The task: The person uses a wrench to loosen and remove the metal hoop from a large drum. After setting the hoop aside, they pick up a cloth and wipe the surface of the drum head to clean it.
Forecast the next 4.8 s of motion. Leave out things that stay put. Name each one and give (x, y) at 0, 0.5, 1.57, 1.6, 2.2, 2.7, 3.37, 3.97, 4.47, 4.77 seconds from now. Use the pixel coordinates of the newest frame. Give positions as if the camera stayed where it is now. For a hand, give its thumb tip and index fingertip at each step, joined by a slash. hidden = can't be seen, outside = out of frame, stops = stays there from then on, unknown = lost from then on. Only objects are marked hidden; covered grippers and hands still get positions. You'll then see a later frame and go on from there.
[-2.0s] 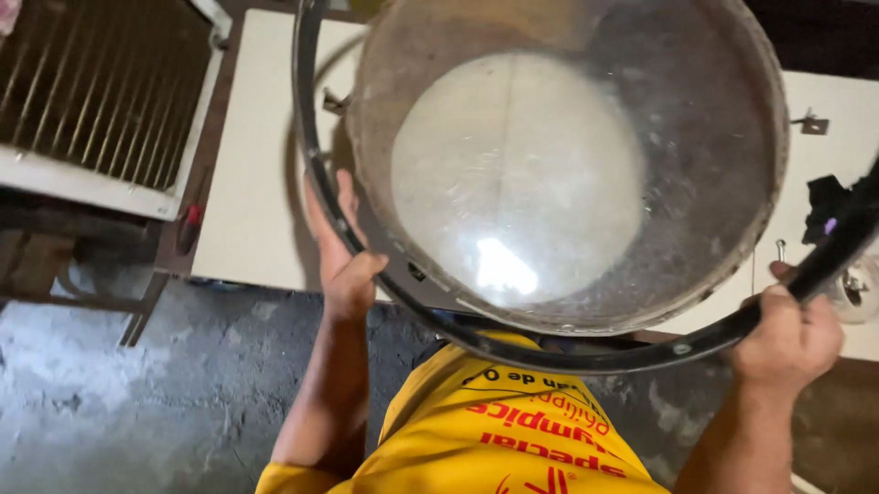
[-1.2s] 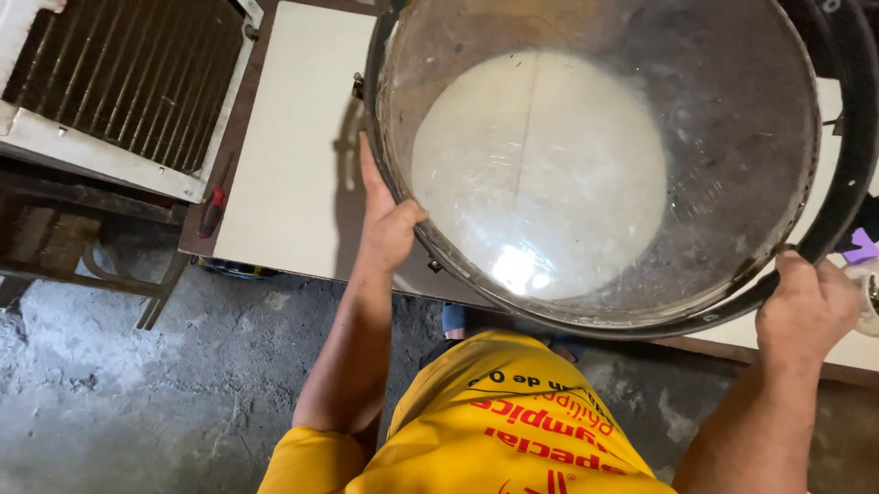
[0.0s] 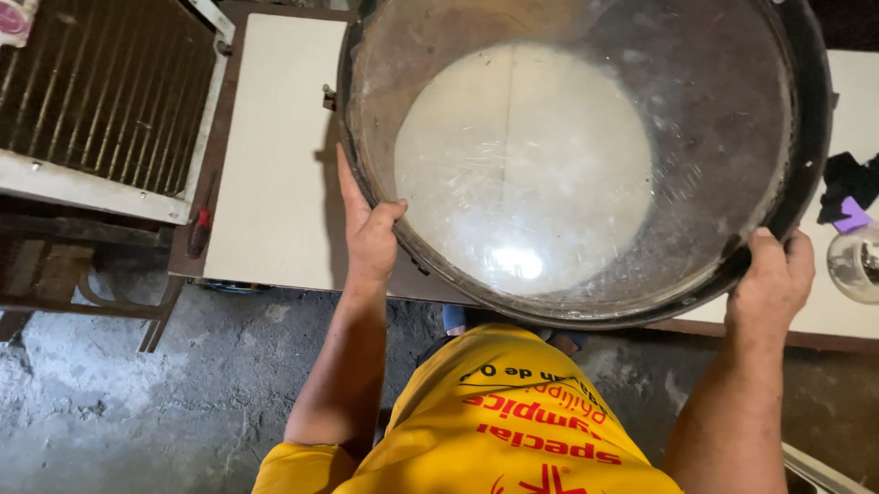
black metal drum hoop: (585, 93) (575, 95) (552, 128) (552, 128) (552, 128) (552, 128) (552, 128) (552, 128) hidden hidden
left hand: (399, 203)/(340, 145) (397, 203)/(342, 144) (400, 244)/(392, 215) (401, 247)/(392, 217) (439, 289)/(420, 266) (568, 325)/(532, 296) (572, 339)/(576, 331) (506, 416)/(503, 413) outside outside
right hand: (763, 233)/(758, 225) (764, 232)/(756, 241) (692, 266)/(685, 254) (690, 265)/(684, 253) (674, 269)/(674, 258) (678, 296)/(664, 260) (689, 320)/(674, 288) (692, 348)/(681, 312) (619, 455)/(619, 446) (623, 484)/(628, 478)

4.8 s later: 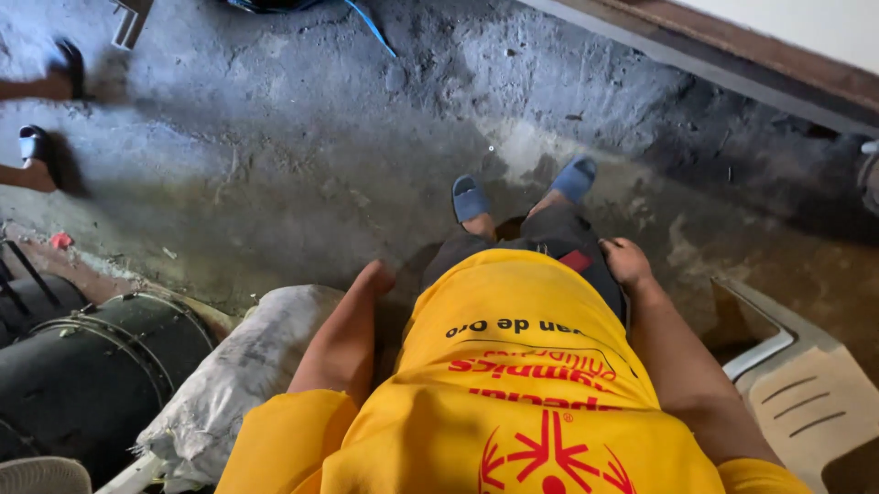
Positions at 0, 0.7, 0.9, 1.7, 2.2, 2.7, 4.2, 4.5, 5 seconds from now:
tiny metal washer: (490, 148) (490, 148) (490, 148) (490, 148) (490, 148) (490, 148) (494, 161) (546, 151) (706, 121)
left hand: (394, 274)/(390, 281) (414, 235)/(414, 232) (409, 236)/(410, 235) (406, 222)/(409, 217) (426, 263)/(425, 263) (458, 235)/(439, 245) (448, 195)/(420, 185) (459, 206)/(440, 200) (478, 226)/(480, 220)
right hand: (595, 242)/(601, 246) (594, 260)/(596, 272) (594, 255)/(596, 271) (591, 232)/(585, 249) (584, 217)/(590, 216) (538, 182)/(544, 179) (501, 169)/(498, 170) (513, 179)/(512, 179) (662, 153)/(667, 150)

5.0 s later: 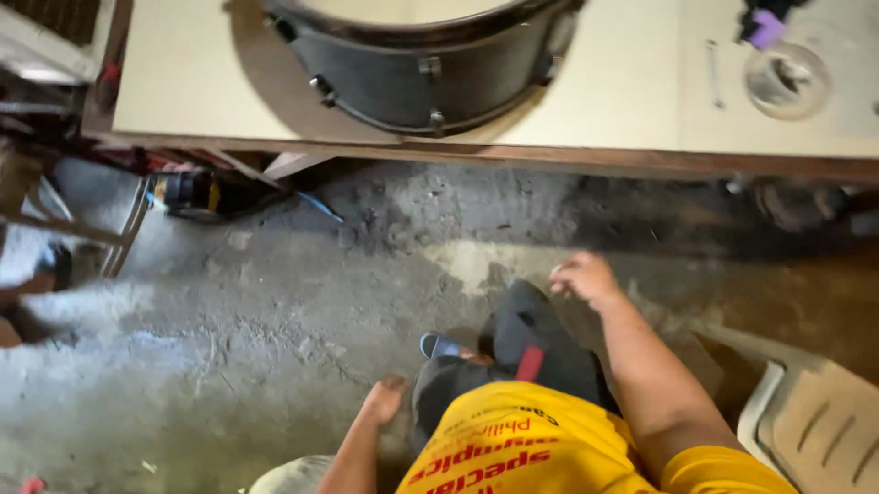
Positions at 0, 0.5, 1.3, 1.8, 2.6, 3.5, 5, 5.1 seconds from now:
tiny metal washer: (570, 251) (855, 114) hidden hidden hidden hidden hidden hidden
left hand: (413, 397)/(415, 389) (375, 380)/(372, 391) (425, 62)/(387, 53) (442, 58)/(405, 42) (450, 59)/(409, 32) (425, 88)/(391, 55) (402, 123)/(397, 94) (399, 125)/(396, 94)
right hand: (552, 283)/(556, 279) (820, 136)/(845, 133) (674, 197)/(732, 172) (685, 201)/(723, 175) (607, 238)/(651, 203) (639, 200)/(650, 192) (555, 207)/(639, 192) (554, 194)/(640, 189)

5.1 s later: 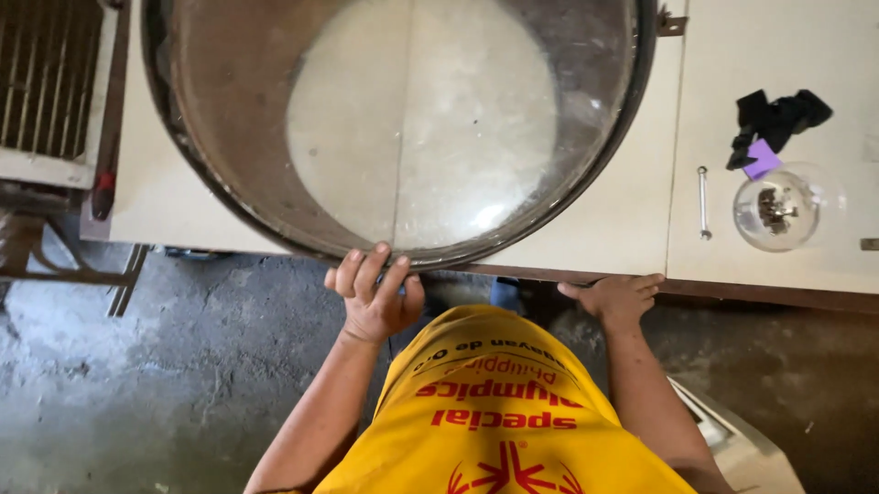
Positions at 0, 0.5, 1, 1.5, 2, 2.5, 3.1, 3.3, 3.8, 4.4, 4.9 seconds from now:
right hand: (552, 286)/(633, 277) (555, 282)/(635, 278) (554, 281)/(636, 279) (554, 281)/(634, 280) (554, 281)/(635, 279) (555, 281)/(635, 278) (554, 281)/(635, 278) (554, 280)/(635, 278) (555, 279)/(637, 278) (698, 211)/(705, 204) (694, 209)/(701, 214)

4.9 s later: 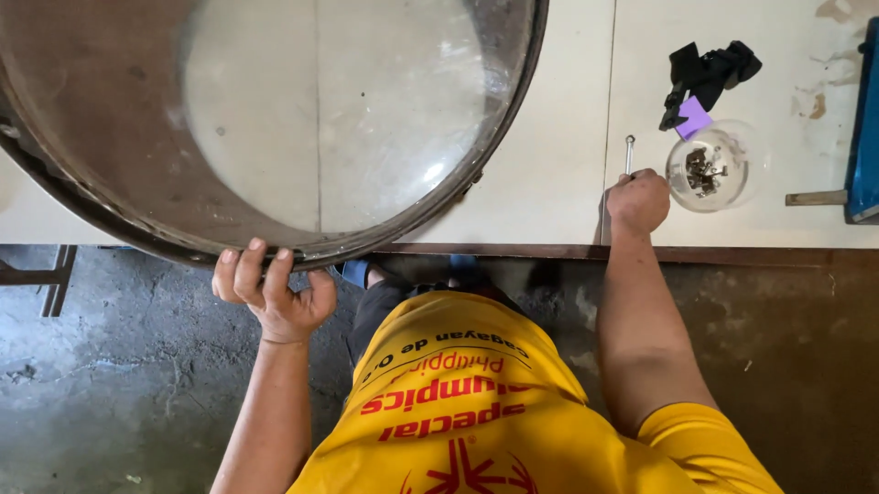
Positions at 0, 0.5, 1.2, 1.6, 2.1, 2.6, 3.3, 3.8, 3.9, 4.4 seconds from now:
black metal drum hoop: (261, 25) (261, 25) outside outside outside outside (217, 10) stops
small silver wrench: (629, 167) (601, 170) (540, 64) (541, 71) (540, 69) (551, 146) (512, 198) (519, 199) (522, 197) (526, 198)
left hand: (308, 268)/(290, 254) (317, 281)/(300, 258) (160, 236)/(50, 176) (167, 241)/(80, 180) (164, 240)/(79, 182) stops
right hand: (625, 178)/(632, 183) (592, 183)/(590, 178) (495, 85)/(524, 68) (501, 85)/(530, 68) (503, 83)/(531, 68) (552, 156)/(544, 149) (516, 210)/(526, 191) stops

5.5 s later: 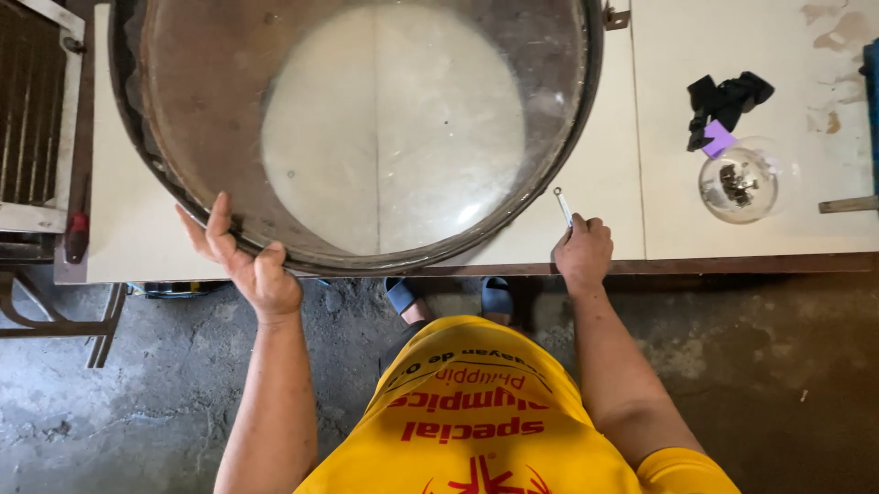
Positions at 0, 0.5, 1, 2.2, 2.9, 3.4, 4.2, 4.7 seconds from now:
black metal drum hoop: (357, 48) (359, 53) (378, 58) (367, 0) (167, 10) outside outside outside
small silver wrench: (569, 217) (569, 242) (569, 242) (569, 242) (569, 242) (569, 242) (569, 242) hidden
left hand: (282, 246)/(225, 198) (284, 255)/(212, 204) (207, 192)/(134, 168) (140, 213)/(13, 105) outside unknown
right hand: (571, 231)/(575, 218) (601, 173)/(603, 157) (555, 151)/(579, 123) (573, 196)/(620, 118) (510, 190)/(529, 104) (81, 244)/(76, 143) (263, 305)/(244, 287) (246, 297)/(226, 277)

